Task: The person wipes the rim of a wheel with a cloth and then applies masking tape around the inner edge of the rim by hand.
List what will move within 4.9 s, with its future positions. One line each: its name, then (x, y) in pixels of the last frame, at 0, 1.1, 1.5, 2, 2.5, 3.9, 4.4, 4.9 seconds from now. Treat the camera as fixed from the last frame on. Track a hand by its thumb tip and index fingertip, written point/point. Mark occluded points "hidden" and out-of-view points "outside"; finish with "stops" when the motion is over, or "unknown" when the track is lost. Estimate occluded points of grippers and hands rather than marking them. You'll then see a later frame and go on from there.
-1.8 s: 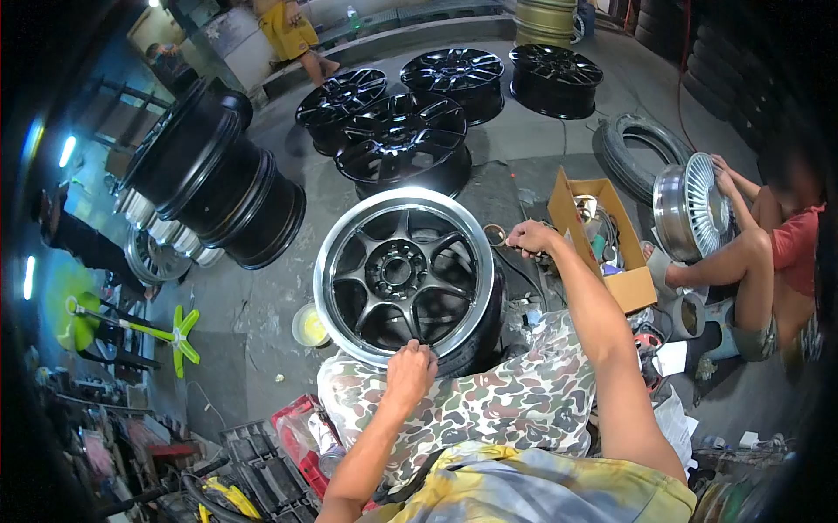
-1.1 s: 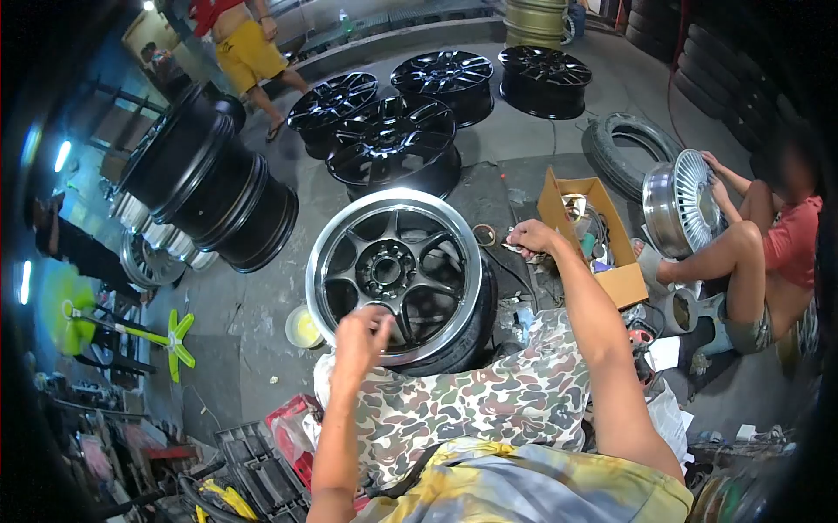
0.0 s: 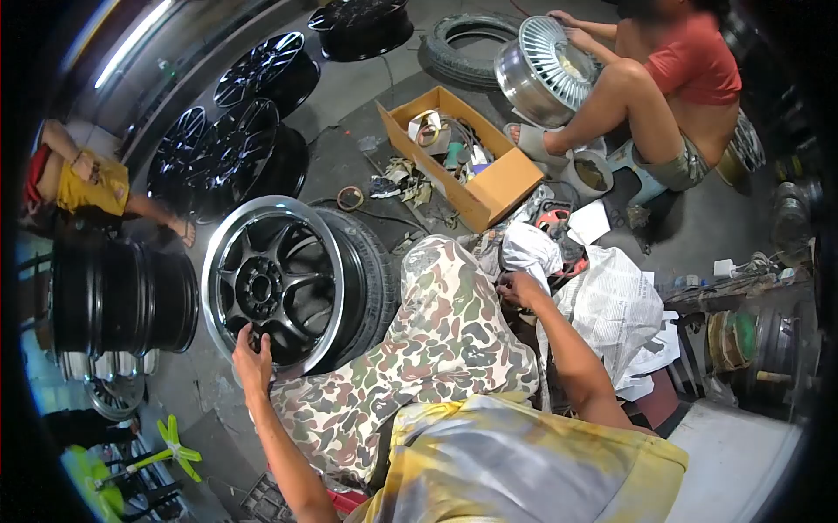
yellow masking tape roll: hidden (419, 273) (260, 309) (232, 293) (229, 300) (271, 290) (290, 313) (283, 335)
left hand: (264, 336)/(250, 326) (257, 351)/(255, 346) (230, 298)/(256, 298) (220, 294)/(242, 295) (214, 304)/(229, 317) (283, 292)/(259, 275) (277, 307)/(286, 294) (270, 321)/(278, 306)
right hand: (500, 291)/(502, 287) (405, 276)/(422, 285) (237, 311)/(226, 291) (269, 268)/(266, 258) (268, 280)/(266, 274) (272, 266)/(274, 266) (249, 300)/(251, 299) (255, 278)/(257, 276)

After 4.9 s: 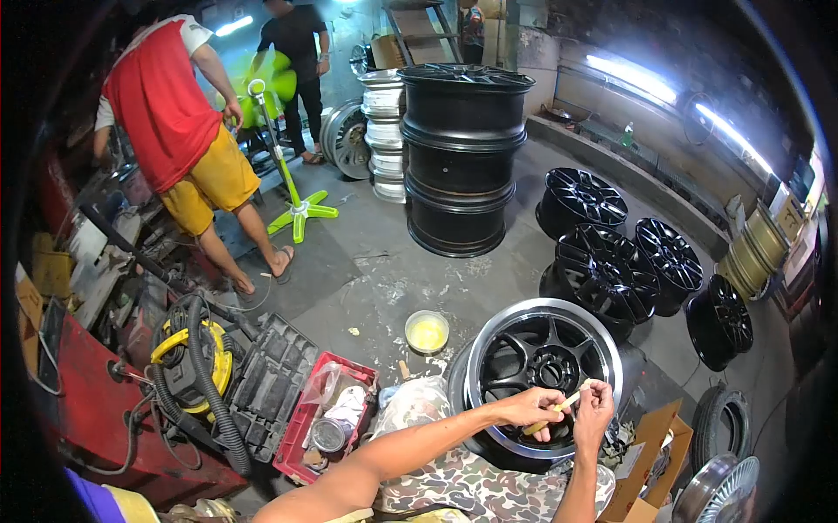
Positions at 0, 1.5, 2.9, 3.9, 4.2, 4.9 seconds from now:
yellow masking tape roll: (541, 420) (567, 398) (567, 463) (611, 467) (620, 437) (635, 431)
torn strip of masking tape: hidden hidden (578, 429) (590, 437) (565, 442) hidden
left hand: (564, 415)/(568, 413) (563, 406)/(566, 402) (570, 444)/(571, 440) (588, 454)/(587, 454) (556, 457)/(556, 456) (547, 495)/(529, 497)
right hand: (587, 386)/(588, 386) (610, 396)/(602, 397) (566, 471)/(562, 476) (600, 459)/(601, 468) (611, 437)/(610, 442) (626, 430)/(624, 434)

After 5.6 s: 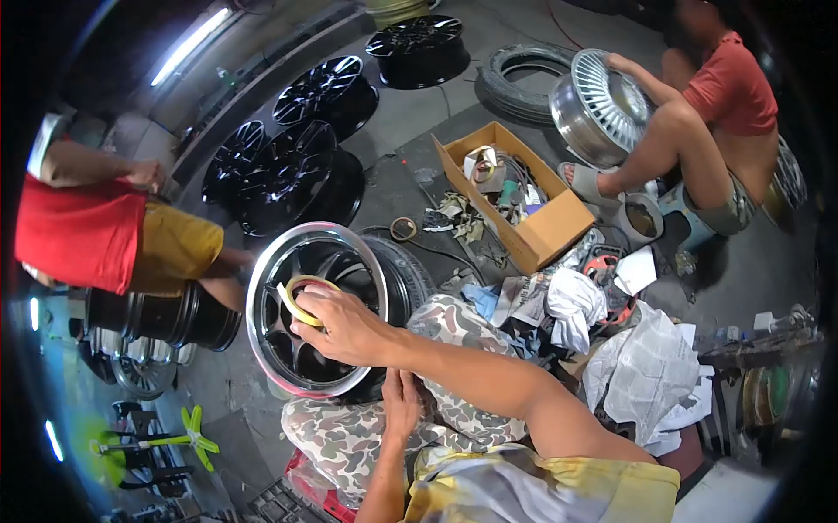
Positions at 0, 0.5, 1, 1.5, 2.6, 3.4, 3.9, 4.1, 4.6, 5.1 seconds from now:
yellow masking tape roll: (309, 301) (301, 310) (303, 311) (303, 314) (317, 290) (320, 297) (250, 365) (256, 390) (281, 392) (297, 375)
white cloth with black lettering: (575, 307) (575, 307) (575, 307) (575, 307) (575, 307) (575, 307) (575, 307) (572, 297) (491, 288) (342, 419)
left hand: (403, 366)/(411, 370) (415, 368)/(414, 366) (411, 377)/(413, 371) (410, 370)/(414, 379) (396, 307)/(386, 289) (290, 309)/(318, 289) (203, 367)/(219, 339) (223, 385)/(249, 391) (327, 398)/(337, 380) (335, 405)/(347, 357)
right hand: (297, 325)/(306, 313) (298, 332)/(301, 323) (300, 330)/(305, 326) (301, 331)/(306, 325) (308, 312)/(309, 300) (315, 316)/(319, 312) (531, 277)/(539, 258) (572, 316)/(582, 303) (574, 252)/(551, 267) (339, 385)/(325, 335)

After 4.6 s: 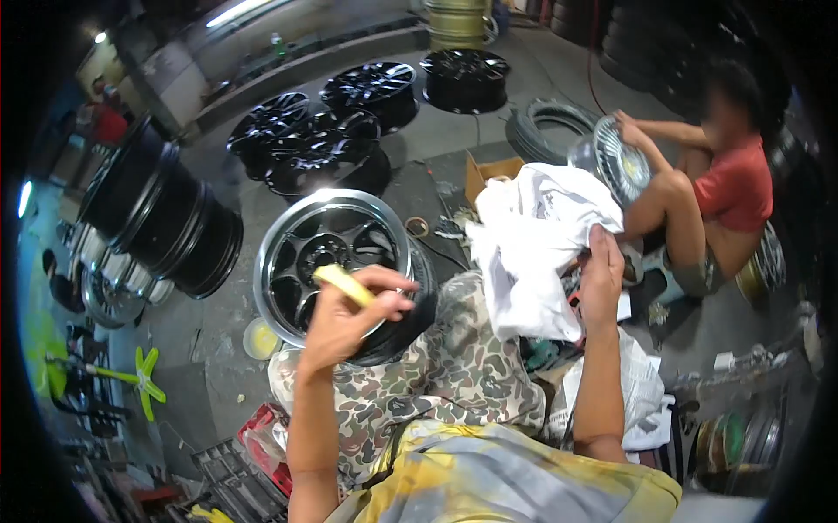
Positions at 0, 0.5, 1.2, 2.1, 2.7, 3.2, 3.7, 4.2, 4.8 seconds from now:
yellow masking tape roll: (346, 286) (375, 269) (228, 218) (241, 285) (246, 289) stops
white cloth with black lettering: (540, 242) (436, 294) (346, 274) (431, 346) (430, 343) (339, 363) (391, 362) (356, 360) (317, 353)
left hand: (398, 295)/(404, 287) (418, 292)/(425, 265) (290, 170)/(297, 206) (259, 260)/(256, 274) (258, 262)/(261, 279) (258, 261)/(263, 279) (254, 262)/(263, 279) (247, 263)/(265, 279) (237, 270)/(266, 274)
right hand: (596, 229)/(577, 241) (466, 245)/(445, 220) (467, 324)/(444, 295) (382, 355)/(368, 331) (399, 335)/(384, 319) (304, 353)/(318, 339) (380, 326)/(381, 316) (346, 346)/(356, 337) (300, 336)/(308, 325)

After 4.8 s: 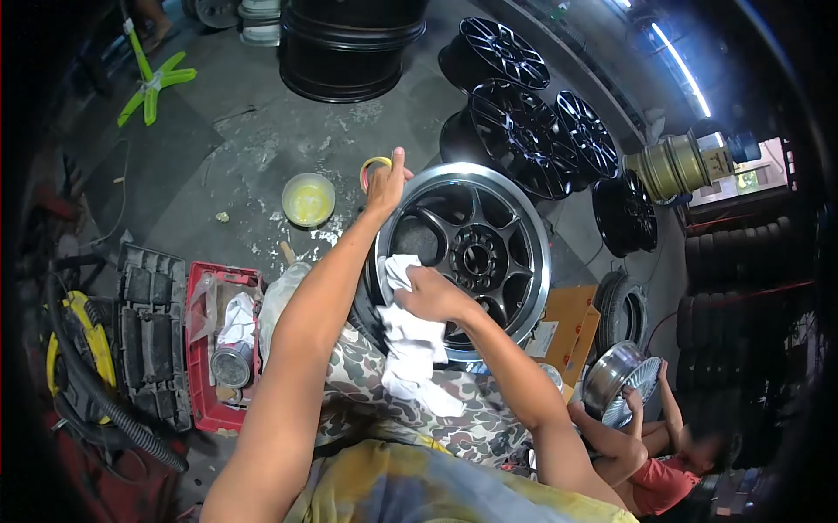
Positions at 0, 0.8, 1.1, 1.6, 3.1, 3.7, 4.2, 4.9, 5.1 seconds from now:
yellow masking tape roll: (378, 175) (380, 175) (379, 175) (376, 174) (390, 175) (396, 170) (390, 161) (385, 156) (384, 155)
white cloth with black lettering: (412, 337) (467, 273) (429, 295) (476, 274) (529, 313) (453, 356) (399, 330) (427, 351) (405, 301)
left hand: (400, 148)/(407, 180) (404, 149)/(408, 180) (398, 148)/(408, 180) (398, 150)/(405, 179) (406, 195)/(405, 187) (413, 186)/(409, 179) (420, 176)/(402, 167) (415, 172)/(402, 157) (416, 170)/(402, 155)
right hand: (399, 292)/(406, 283) (482, 190)/(489, 185) (415, 251)/(414, 248) (531, 233)/(532, 234) (530, 332)/(529, 321) (465, 360)/(466, 348) (388, 310)/(405, 305) (431, 350)/(445, 342) (395, 228)/(405, 225)

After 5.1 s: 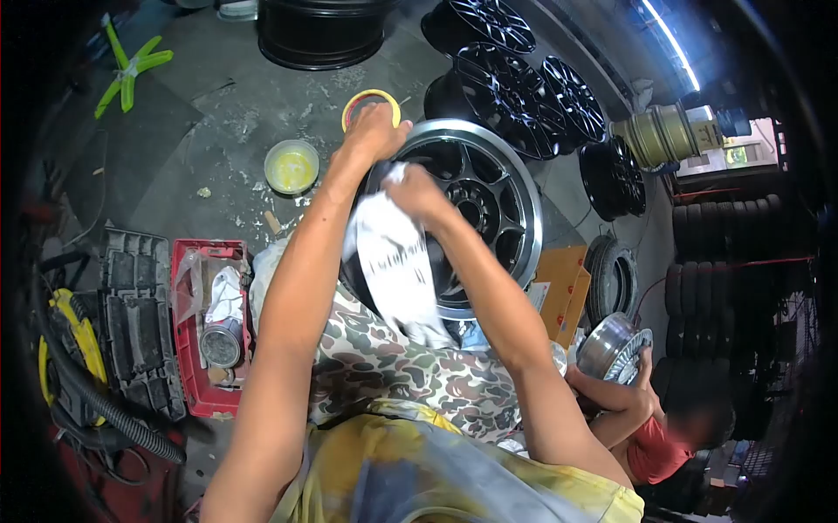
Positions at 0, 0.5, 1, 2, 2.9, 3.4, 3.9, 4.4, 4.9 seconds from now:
yellow masking tape roll: (371, 112) (374, 118) (408, 136) (420, 156) (407, 147) (372, 105) (354, 105) (359, 104) (370, 113)
white cloth with black lettering: (397, 261) (499, 139) (513, 188) (506, 308) (469, 302) (457, 317) (390, 236) (489, 240) (480, 295)
left hand: (404, 125)/(389, 112) (408, 129)/(394, 120) (415, 156)/(419, 147) (421, 180)/(423, 179) (419, 172)/(419, 163) (397, 122)/(404, 107) (378, 120)/(384, 107) (383, 122)/(388, 110) (393, 132)/(400, 117)
right hand: (384, 186)/(393, 184) (528, 147)/(515, 138) (495, 153)/(492, 153) (510, 307)/(516, 296) (441, 324)/(454, 314) (464, 319)/(471, 308) (391, 179)/(390, 182) (533, 264)/(532, 267) (533, 271)/(531, 267)

